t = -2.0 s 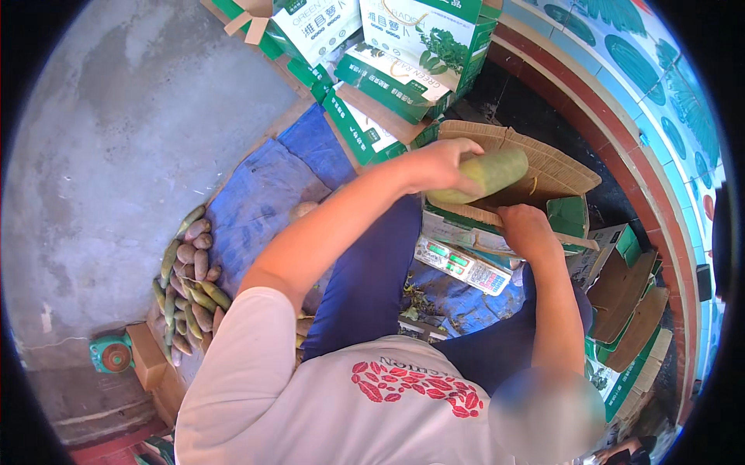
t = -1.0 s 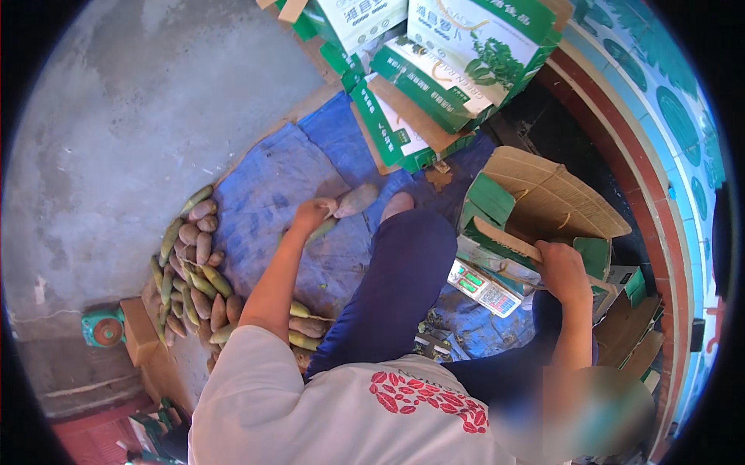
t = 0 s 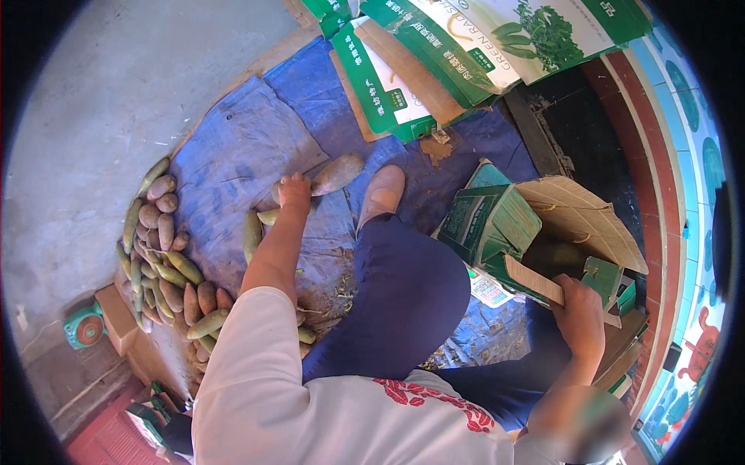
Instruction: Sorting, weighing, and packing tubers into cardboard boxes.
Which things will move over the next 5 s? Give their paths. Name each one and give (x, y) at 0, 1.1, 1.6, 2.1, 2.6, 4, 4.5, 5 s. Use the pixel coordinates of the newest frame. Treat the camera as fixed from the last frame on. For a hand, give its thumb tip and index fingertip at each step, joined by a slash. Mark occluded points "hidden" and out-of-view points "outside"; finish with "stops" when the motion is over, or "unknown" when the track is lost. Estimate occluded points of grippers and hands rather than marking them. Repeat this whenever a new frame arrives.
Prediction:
brown sweet potato: (287, 189) (546, 212) (537, 234) (532, 248) (532, 248) (532, 248) hidden hidden
tapered green radish: (272, 216) (272, 216) (272, 216) (272, 216) (290, 245) (493, 152) (542, 247) (542, 247)
left hand: (307, 192)/(306, 181) (543, 223)/(534, 172) (564, 215)/(563, 195) (320, 216)/(312, 207) (308, 251)/(310, 229) (536, 218)/(532, 142) (445, 144)/(445, 119) (314, 185)/(304, 178)
right hand: (559, 303)/(562, 286) (553, 285)/(549, 281) (557, 282)/(552, 277) (553, 291)/(557, 282) (559, 300)/(561, 288) (542, 293)/(539, 289) (546, 292)/(543, 288) (550, 298)/(552, 292)

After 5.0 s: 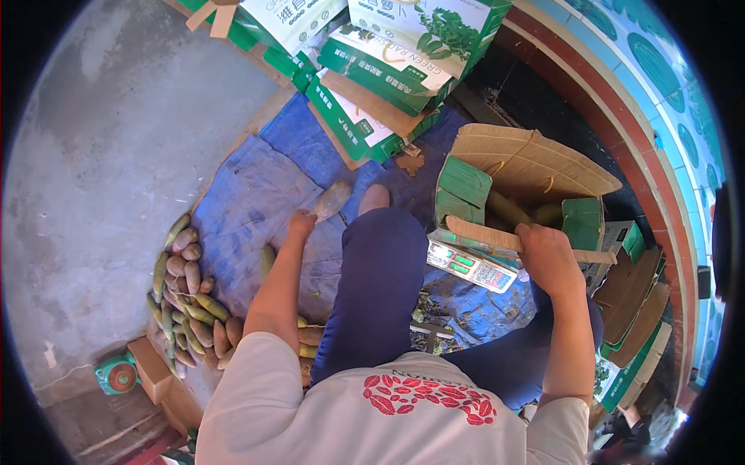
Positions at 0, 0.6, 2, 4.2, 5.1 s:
plump pinkish sweet potato: (332, 200) (337, 201) (512, 197) hidden hidden
long green radish: (268, 259) (268, 259) hidden (294, 280) (376, 140)
left hand: (319, 215)/(311, 211) (345, 224)/(325, 203) (481, 181)/(480, 161) (318, 289)/(309, 283) (346, 182)/(343, 138)
right hand: (530, 249)/(530, 243) (538, 252)/(535, 239) (519, 247)/(517, 244) (614, 220)/(610, 217) (552, 231)/(561, 230)

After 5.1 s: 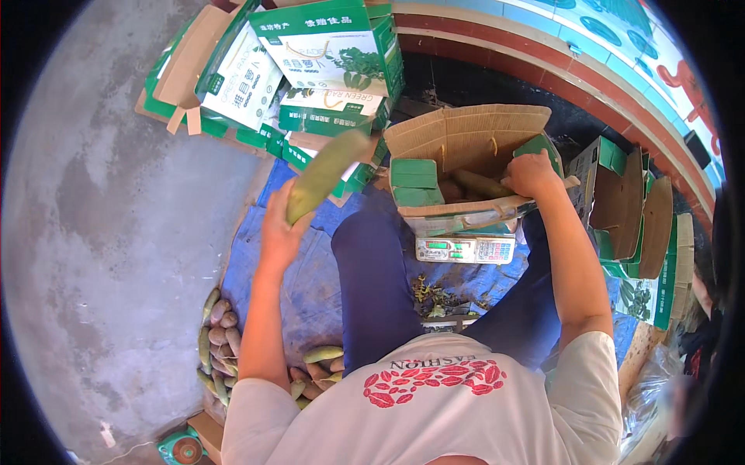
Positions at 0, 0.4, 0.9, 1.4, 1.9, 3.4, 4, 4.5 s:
long green radish: (325, 174) (468, 158) (465, 173) stops
green radish with thin root: (324, 353) (324, 353) (324, 353) (324, 353) (324, 353) (314, 342) (339, 166) (476, 193)
left hand: (312, 212)/(296, 182) (437, 170)/(445, 135) (311, 260)/(304, 248) (342, 371)/(331, 359) (358, 372)/(347, 358) (304, 337)/(308, 340) (278, 180)/(311, 173) (368, 162)/(368, 153)
right hand: (508, 182)/(519, 177) (516, 176)/(524, 173) (505, 173)/(515, 171) (515, 142)/(520, 140) (583, 134)/(582, 139) (579, 158)/(581, 161) (567, 161)/(567, 162) (560, 160)/(561, 161)

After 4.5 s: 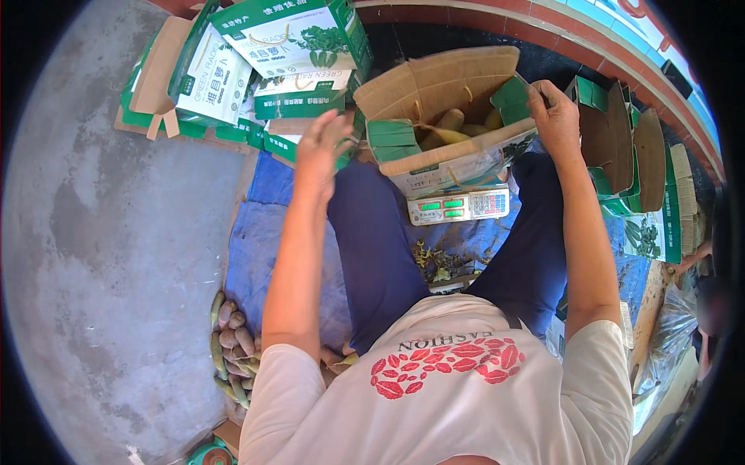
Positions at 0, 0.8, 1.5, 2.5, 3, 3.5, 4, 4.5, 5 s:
large brown sweet potato: hidden hidden hidden hidden (383, 358) (277, 256) (395, 99) (452, 122) (452, 122)
left hand: (338, 123)/(339, 117) (357, 345)/(355, 346) (395, 354)/(392, 354) (394, 369)/(395, 356) (370, 357)/(359, 347) (274, 271)/(255, 262) (380, 101)/(362, 90) (290, 206)/(288, 201) (337, 331)/(335, 331)
right hand: (532, 90)/(534, 91) (539, 87)/(543, 90) (542, 90)/(549, 91) (552, 89)/(556, 84) (555, 91)/(556, 81) (535, 101)/(534, 94) (520, 115)/(518, 108) (520, 110)/(518, 105) (529, 103)/(528, 97)

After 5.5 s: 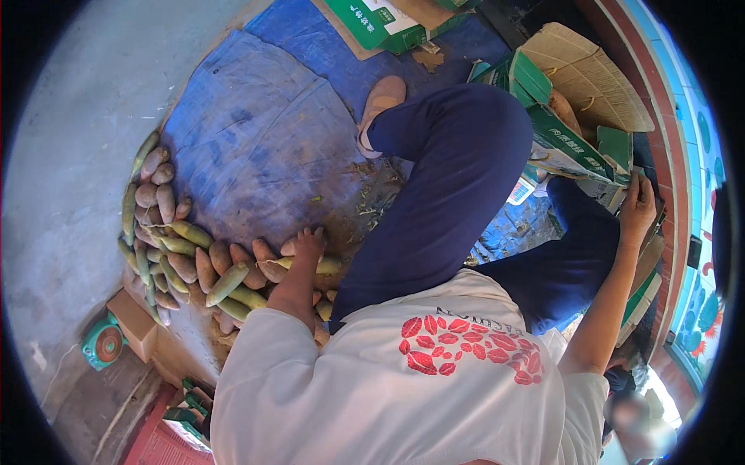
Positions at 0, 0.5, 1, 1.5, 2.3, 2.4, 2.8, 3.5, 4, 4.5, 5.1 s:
tapered brown sweet potato: (300, 244) (306, 236) (311, 127) (627, 113) hidden hidden hidden hidden hidden hidden hidden
green cardboard box: hidden hidden hidden hidden hidden hidden (548, 341) (548, 341) (524, 339) (498, 356) hidden
left hand: (324, 242)/(321, 229) (319, 241)/(312, 229) (282, 126)/(267, 123) (585, 68)/(561, 32) (378, 29)/(380, 17) (355, 36)/(357, 27) (392, 35)/(394, 27) (516, 34)/(513, 15) (502, 41)/(500, 20) (499, 42)/(490, 22) (372, 58)/(373, 26)
right hand: (636, 178)/(637, 176) (637, 175)/(638, 171) (628, 174)/(628, 185) (625, 174)/(624, 179) (637, 176)/(635, 178) (639, 176)/(638, 179) (665, 242)/(662, 236) (546, 281)/(546, 280) (494, 296)/(509, 290) (475, 347)/(487, 335) (477, 362)/(482, 354)

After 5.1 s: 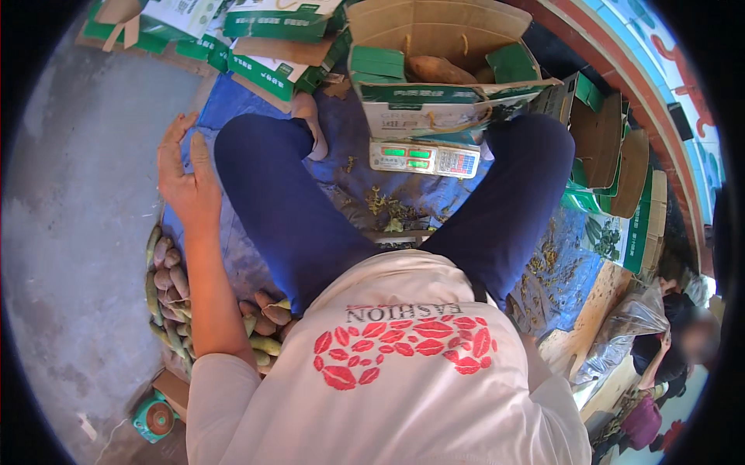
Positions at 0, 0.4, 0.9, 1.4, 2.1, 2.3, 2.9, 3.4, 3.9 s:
open green and white cardboard box: (442, 76) (442, 76) (434, 57) (441, 67) (523, 157) (556, 218) (585, 296) (585, 296) hidden
left hand: (198, 135)/(195, 117) (198, 143)/(195, 130) (406, 83)/(400, 66) (417, 114)/(415, 112) (501, 177)/(496, 177) (540, 234)/(536, 232) (519, 188)/(518, 183) (289, 83)/(287, 76) (257, 63)/(244, 60)
right hand: (508, 350)/(513, 340) (549, 222)/(554, 220) outside (478, 23)/(479, 17) (590, 134)/(592, 128) (618, 208)/(621, 205) (608, 299)/(612, 298) (562, 146)/(565, 143) outside

